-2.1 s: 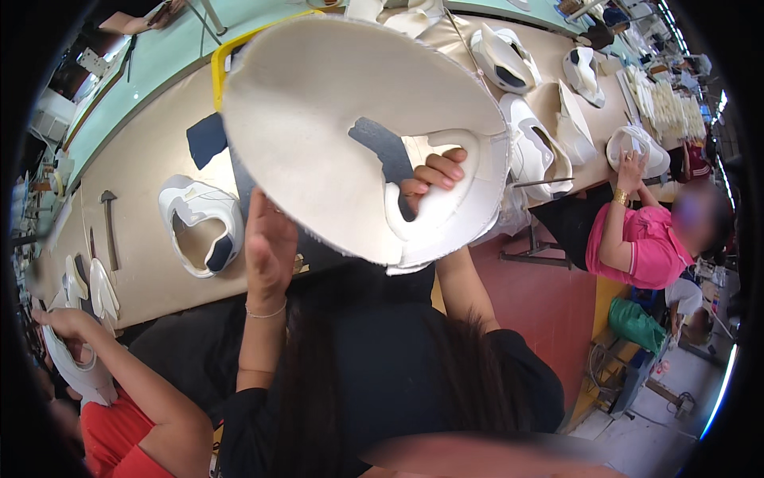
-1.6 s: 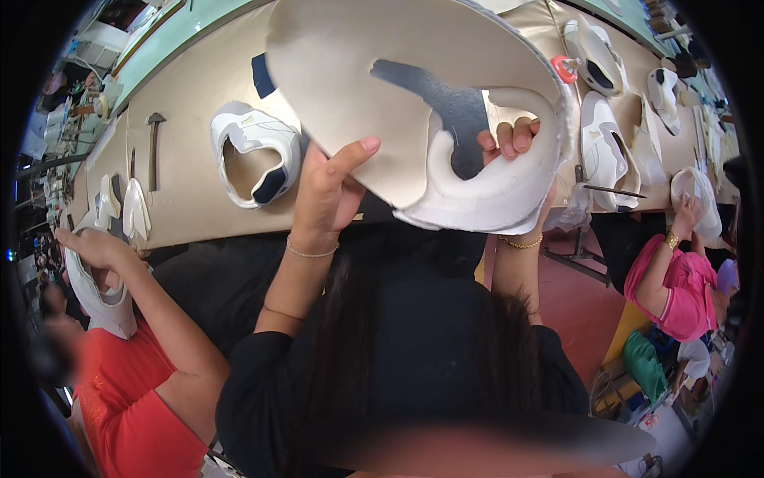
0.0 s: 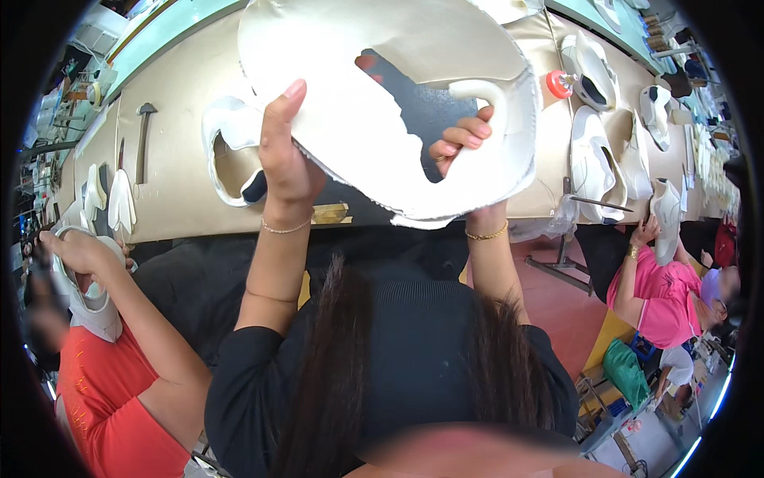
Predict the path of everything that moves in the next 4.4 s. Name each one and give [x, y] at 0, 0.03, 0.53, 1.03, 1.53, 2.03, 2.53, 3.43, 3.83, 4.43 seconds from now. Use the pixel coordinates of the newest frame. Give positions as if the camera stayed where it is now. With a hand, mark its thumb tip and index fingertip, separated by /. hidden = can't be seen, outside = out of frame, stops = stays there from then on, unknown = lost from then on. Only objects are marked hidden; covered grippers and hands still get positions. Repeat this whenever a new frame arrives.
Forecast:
white shoe upper with beige lining: [388, 108] [385, 104] [395, 81] [402, 101] [407, 95] [400, 97] [402, 96] [444, 69] [383, 55] [628, 110]
left hand: [288, 86]/[353, 65] [288, 80]/[359, 61] [295, 16]/[365, 17] [426, 37]/[421, 58] [467, 27]/[446, 37] [458, 22]/[444, 48] [465, 25]/[447, 46] [473, 31]/[471, 47] [285, 22]/outside [413, 60]/[441, 51]
right hand: [507, 124]/[495, 109] [499, 122]/[487, 108] [476, 136]/[463, 117] [472, 149]/[464, 127] [443, 140]/[425, 128] [338, 369]/[322, 337] [328, 372]/[262, 362] [379, 343]/[319, 279] [538, 136]/[534, 122] [685, 176]/[674, 120]

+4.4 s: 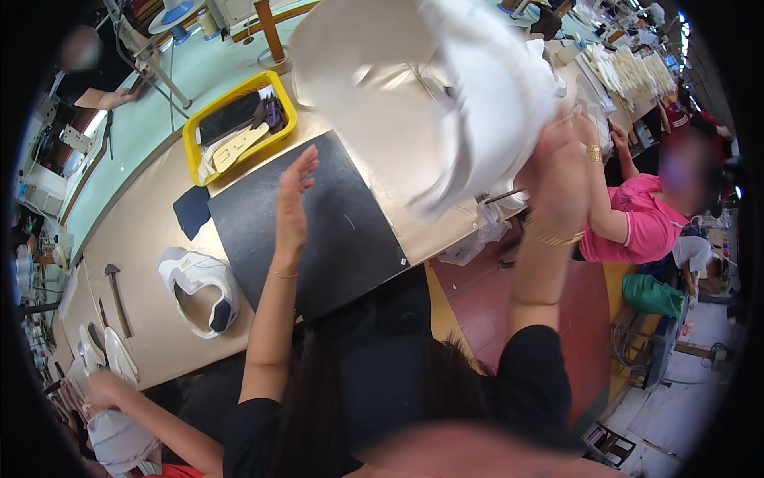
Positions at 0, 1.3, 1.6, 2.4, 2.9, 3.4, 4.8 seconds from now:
white shoe upper with beige lining: [477, 102] [468, 52] stops
white shoe upper with side logo: hidden [353, 60] [351, 52] [260, 183] [231, 249] [296, 176] [342, 224]
left hand: [285, 174]/[308, 151] [354, 193]/[339, 174] [353, 190]/[338, 173] [261, 239]/[267, 214] [261, 232]/[258, 213] [253, 235]/[251, 223] [297, 232]/[299, 228]
right hand: [539, 127]/[505, 82] [360, 15]/[361, 10] outside [286, 201]/[288, 194] [335, 194]/[332, 189] [356, 200]/[357, 173] [366, 233]/[368, 219]

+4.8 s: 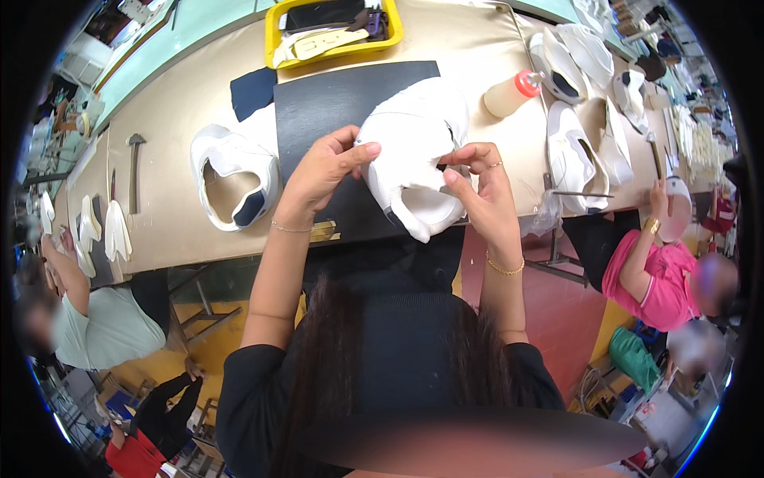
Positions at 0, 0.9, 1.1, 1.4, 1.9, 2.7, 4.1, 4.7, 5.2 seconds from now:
white shoe upper with side logo: [415, 155] [407, 133] [404, 134] [379, 135] [400, 140] [415, 167] [575, 173] [570, 178] [560, 179]
left hand: [374, 143]/[373, 142] [392, 202]/[408, 195] [393, 197]/[402, 191] [380, 191]/[366, 173] [404, 183]/[407, 149] [413, 170]/[421, 154] [600, 138]/[592, 146] [584, 139]/[588, 158] [573, 139]/[579, 160]
right hand: [448, 172]/[454, 159] [414, 168]/[430, 162] [414, 164]/[427, 160] [415, 140]/[428, 129] [465, 96]/[492, 80] [422, 173]/[471, 130] [617, 189]/[609, 185] [610, 191]/[603, 190] [598, 180]/[591, 180]

